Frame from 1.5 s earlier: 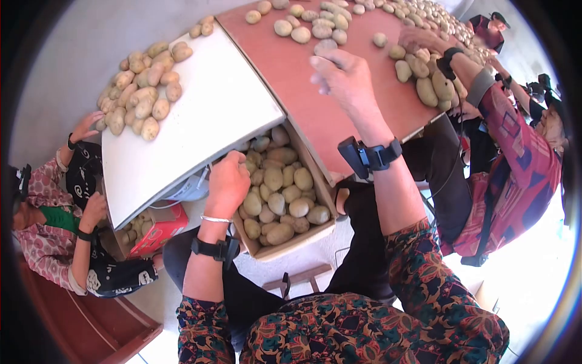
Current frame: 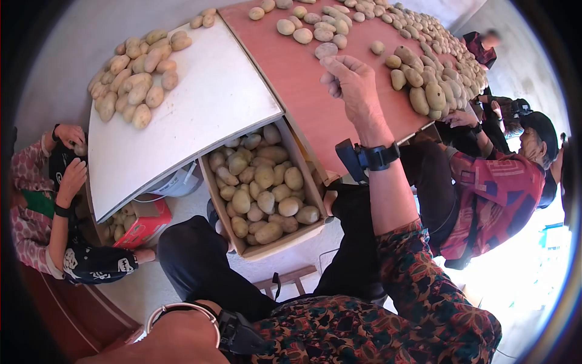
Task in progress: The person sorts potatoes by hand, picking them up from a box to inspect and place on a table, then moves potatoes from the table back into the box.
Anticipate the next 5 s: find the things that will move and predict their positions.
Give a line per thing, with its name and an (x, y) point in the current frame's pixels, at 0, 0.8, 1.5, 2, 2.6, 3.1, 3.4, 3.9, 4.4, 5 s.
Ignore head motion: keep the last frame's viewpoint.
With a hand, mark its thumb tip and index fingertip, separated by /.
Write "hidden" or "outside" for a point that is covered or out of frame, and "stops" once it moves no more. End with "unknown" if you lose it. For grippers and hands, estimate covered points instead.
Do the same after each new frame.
long yellowish potato: (265, 176) (265, 176) (265, 176) (265, 176) (265, 176) (265, 176) (265, 176) (265, 176) (265, 176) (257, 186)
right hand: (328, 60)/(324, 68) (328, 62)/(324, 68) (320, 64)/(318, 72) (318, 68)/(314, 73) (315, 69)/(311, 75) (274, 128)/(277, 133) (312, 122)/(317, 124) (270, 194)/(279, 194) (264, 168)/(276, 157) (255, 196)/(262, 168)

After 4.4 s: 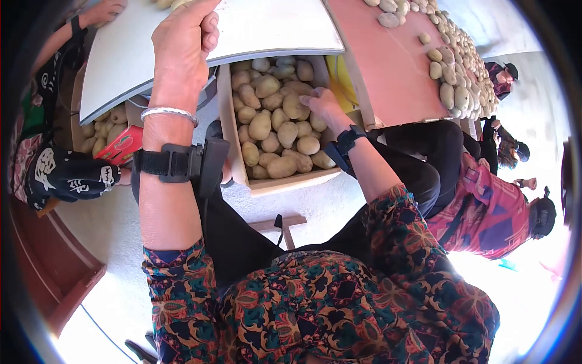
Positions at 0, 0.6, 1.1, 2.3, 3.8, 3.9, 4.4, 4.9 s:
long yellowish potato: (293, 106) (288, 113) (286, 116) outside outside stops
left hand: outside/(213, 4) outside/(225, 3) outside/(205, 1) (213, 0)/(220, 3) outside stops
right hand: (299, 97)/(310, 93) (284, 122)/(296, 98) (285, 123)/(295, 108) outside (307, 122)/(315, 111) (305, 122)/(311, 108) (306, 107)/(316, 104) (317, 132)/(308, 114)

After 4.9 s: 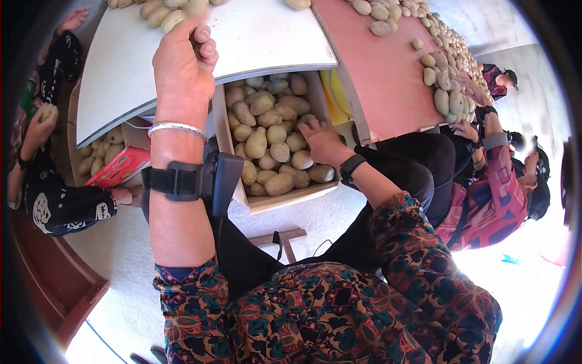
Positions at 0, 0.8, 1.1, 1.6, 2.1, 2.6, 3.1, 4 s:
plump yellowish potato: hidden hidden hidden hidden (305, 168) (318, 47) (300, 1) (285, 3)
small pale round potato: hidden hidden hidden (309, 146) (307, 144) (324, 45) (318, 24) outside
right hand: (313, 148)/(303, 129) (312, 148)/(310, 142) (324, 165)/(320, 155) (307, 180)/(305, 169) (304, 177)/(301, 158) (306, 63)/(311, 47) (294, 12)/(312, 0) (304, 5)/outside

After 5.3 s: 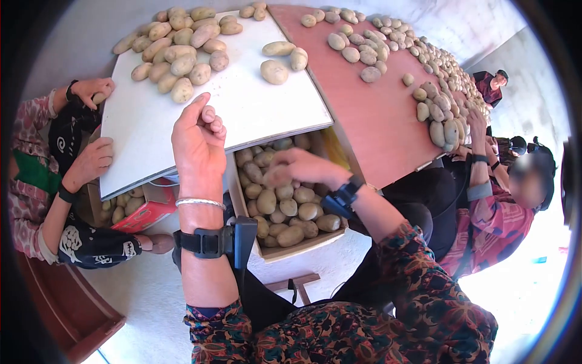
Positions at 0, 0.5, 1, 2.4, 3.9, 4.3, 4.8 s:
small tan potato: (276, 177) (298, 80) stops
rough pale potato: hidden hidden hidden hidden hidden (275, 175) (375, 98)
left hand: (202, 96)/(205, 94) (206, 92)/(210, 92) (188, 96)/(189, 101) (203, 98)/(208, 95) (223, 92)/(227, 90) (222, 93)/(229, 92) (260, 127)/(241, 51)
right hand: (273, 175)/(276, 173) (304, 86)/(300, 71) (284, 161)/(286, 160) (284, 179)/(295, 169) (268, 183)/(278, 173) (272, 187)/(285, 178) (394, 103)/(370, 85)

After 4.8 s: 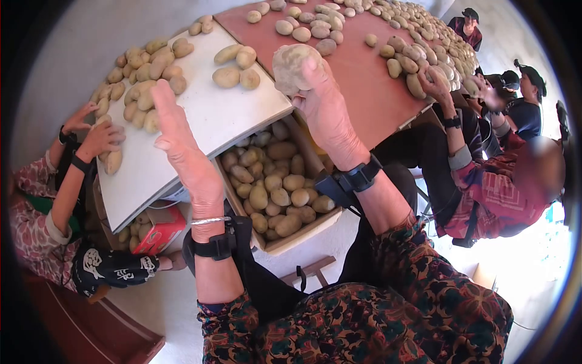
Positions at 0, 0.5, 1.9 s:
rough pale potato: (296, 69) (291, 90) (255, 64)
left hand: (155, 140)/(155, 86) (180, 122)/(206, 116) (194, 109)/(203, 104)
right hand: (307, 66)/(293, 59) (281, 92)/(286, 83) (256, 70)/(260, 55)

